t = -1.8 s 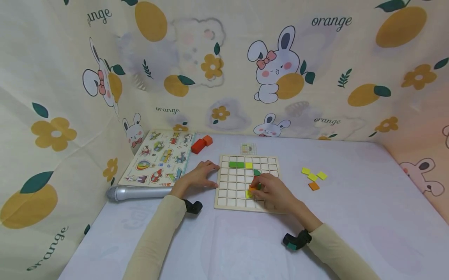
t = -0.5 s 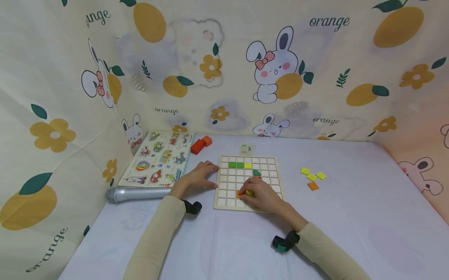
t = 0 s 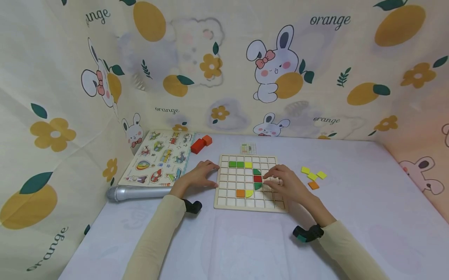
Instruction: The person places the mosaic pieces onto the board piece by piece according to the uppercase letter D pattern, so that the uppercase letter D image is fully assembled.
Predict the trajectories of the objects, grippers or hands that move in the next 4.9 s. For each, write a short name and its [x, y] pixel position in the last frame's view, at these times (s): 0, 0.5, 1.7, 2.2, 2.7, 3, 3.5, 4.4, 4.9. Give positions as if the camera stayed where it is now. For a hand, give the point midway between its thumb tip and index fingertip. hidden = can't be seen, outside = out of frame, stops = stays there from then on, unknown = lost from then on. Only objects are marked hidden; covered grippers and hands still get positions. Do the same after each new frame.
orange square mosaic tile: [314, 186] [314, 186] [312, 187] [279, 186] [242, 190] [232, 194] stops
right hand: [269, 183] [306, 184] [314, 187] [281, 187] [245, 191] [235, 195] [234, 195] [251, 180] [293, 169]

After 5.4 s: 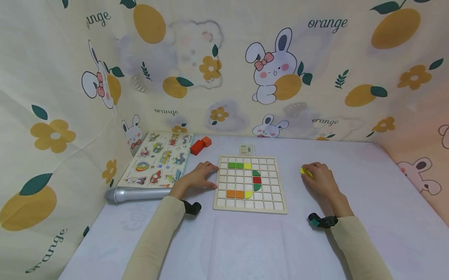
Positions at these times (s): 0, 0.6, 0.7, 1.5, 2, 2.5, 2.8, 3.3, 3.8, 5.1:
yellow square mosaic tile: [304, 170] [292, 166] [285, 165] [234, 185] stops
yellow square mosaic tile: [311, 177] [311, 177] [311, 177] [311, 177] [311, 177] [311, 177] [311, 177] [311, 177] [310, 177] [296, 174]
right hand: [307, 171] [295, 167] [288, 165] [237, 187] [235, 188] [249, 177] [273, 172] [306, 171] [313, 177] [299, 175]

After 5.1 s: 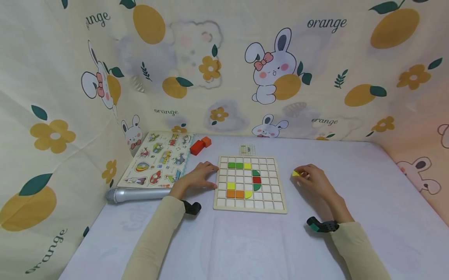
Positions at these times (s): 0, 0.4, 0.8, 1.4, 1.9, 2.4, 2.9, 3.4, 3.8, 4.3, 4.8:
yellow square mosaic tile: [296, 174] [275, 170] [251, 174] [230, 178] stops
yellow square mosaic tile: [320, 175] [320, 175] [320, 175] [320, 175] [320, 175] [320, 175] [320, 175] [320, 175] [319, 175] [318, 175] [289, 168]
right hand: [299, 175] [276, 171] [254, 174] [235, 179] [235, 179] [250, 171] [293, 169] [318, 172] [320, 174] [320, 175] [293, 168]

